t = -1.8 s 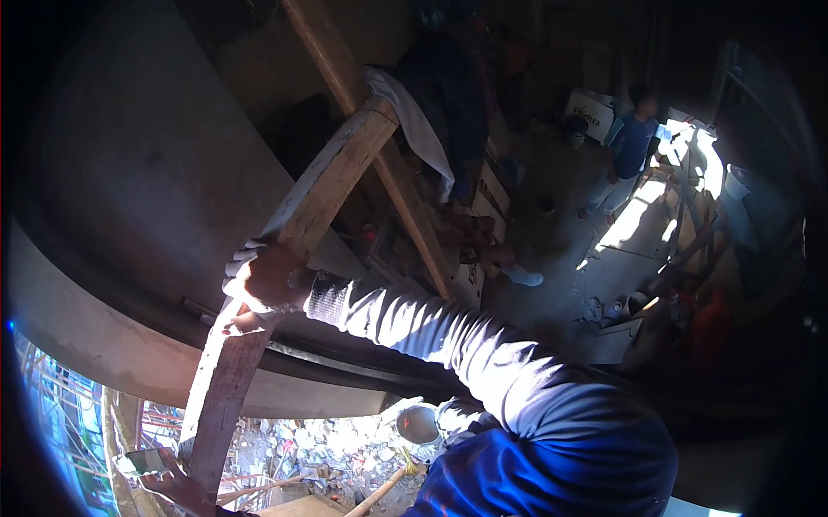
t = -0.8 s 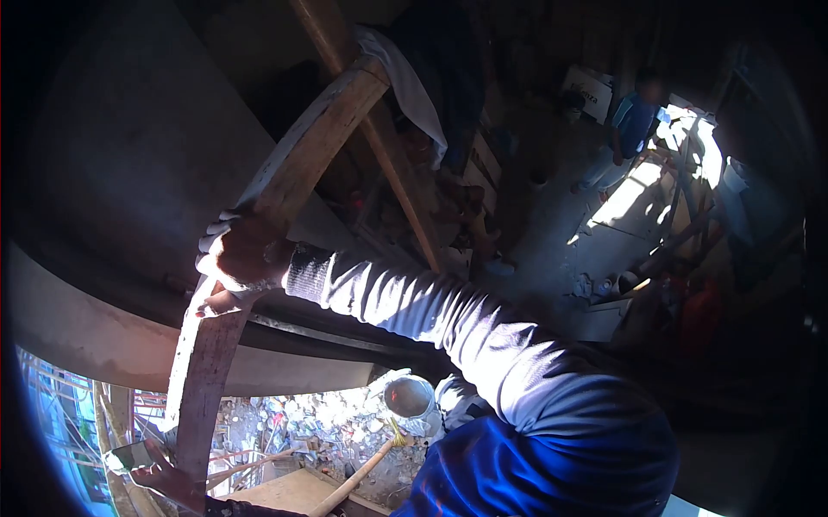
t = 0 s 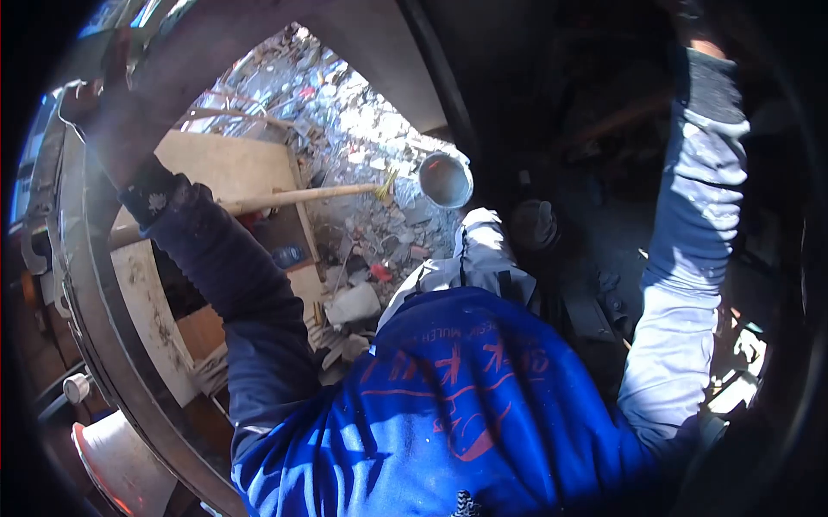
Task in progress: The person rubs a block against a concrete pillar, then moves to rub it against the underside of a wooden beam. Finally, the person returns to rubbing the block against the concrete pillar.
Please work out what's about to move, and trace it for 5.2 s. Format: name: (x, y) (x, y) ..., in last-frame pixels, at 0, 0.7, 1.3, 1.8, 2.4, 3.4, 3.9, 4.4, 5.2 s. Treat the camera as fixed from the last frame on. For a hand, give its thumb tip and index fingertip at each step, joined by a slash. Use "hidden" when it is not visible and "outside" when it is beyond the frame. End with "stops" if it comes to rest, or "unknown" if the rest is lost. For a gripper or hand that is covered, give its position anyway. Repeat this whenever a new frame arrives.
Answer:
green sponge block: hidden hidden (318, 192) (391, 209) (477, 180) (569, 228) (575, 230) stops
left hand: (106, 79)/(102, 44) (124, 49)/(84, 64) (371, 252)/(366, 190) (388, 290)/(399, 180) unknown

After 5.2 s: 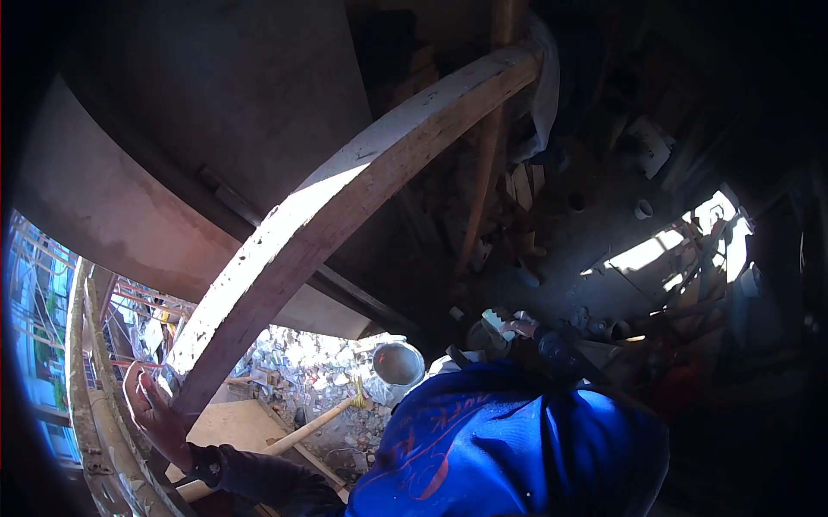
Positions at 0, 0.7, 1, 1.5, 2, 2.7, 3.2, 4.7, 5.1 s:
green sponge block: (499, 324) (499, 321) (504, 324) (499, 327) (505, 338) (511, 350) (521, 358) (417, 367) (394, 365)
left hand: (141, 376)/(134, 365) (139, 379)/(132, 367) (138, 378)/(132, 366) (137, 378)/(131, 367) (138, 375)/(133, 365) (138, 372)/(132, 365) (136, 372)/(131, 366) (143, 353)/(127, 346) (156, 354)/(138, 345)
right hand: (500, 330)/(512, 320) (502, 326)/(515, 317) (502, 327)/(514, 320) (504, 332)/(510, 326) (509, 347)/(513, 341) (516, 358)/(519, 351) (524, 366)/(531, 358) (426, 370)/(425, 359) (397, 364)/(401, 362)

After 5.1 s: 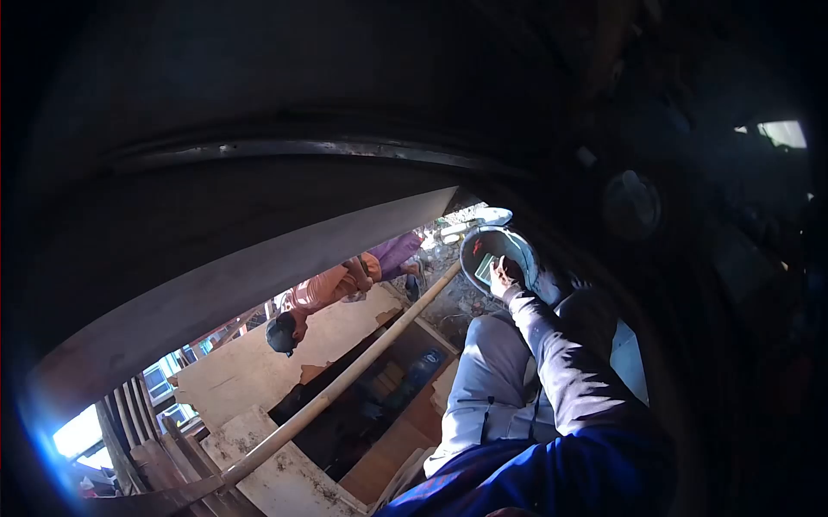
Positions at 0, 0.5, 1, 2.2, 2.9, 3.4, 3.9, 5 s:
green sponge block: (488, 269) (482, 276) (475, 285) (94, 439) (110, 432) (105, 428) hidden (77, 445)
left hand: (121, 473)/(111, 467) (124, 488)/(112, 485) (147, 495)/(133, 493) (126, 505)/(124, 499) (127, 503)/(122, 497) (128, 500)/(125, 493) (124, 510)/(125, 503) (124, 509)/(128, 502)
right hand: (492, 268)/(499, 263) (506, 259)/(505, 251) (473, 295)/(476, 264) (75, 430)/(81, 437) (93, 426)/(94, 427) (90, 423)/(95, 428) unknown

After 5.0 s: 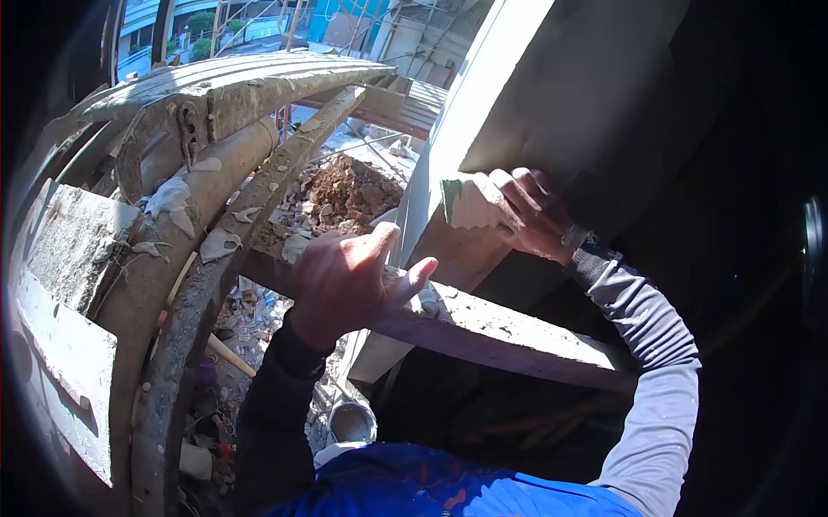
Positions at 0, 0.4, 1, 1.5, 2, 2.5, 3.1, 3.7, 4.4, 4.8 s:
green sponge block: (468, 202) (523, 45) (451, 197) (526, 210) (600, 227) (658, 312) (644, 312) (649, 305) (654, 303) (660, 306)
left hand: (424, 266)/(392, 242) (427, 267)/(394, 243) (428, 264)/(392, 244) (423, 265)/(398, 237) (427, 265)/(397, 244) (424, 259)/(404, 227) (442, 257)/(416, 226) (434, 247)/(413, 219) (510, 341)/(505, 271) (469, 267)/(466, 236)
right hand: (506, 201)/(494, 159) (541, 108)/(546, 55) (490, 207)/(485, 183) (602, 17)/outside (612, 261)/(632, 213) (654, 320)/(670, 301) (641, 320)/(665, 297) (638, 321)/(669, 302) (642, 317)/(667, 302) (645, 323)/(671, 308)

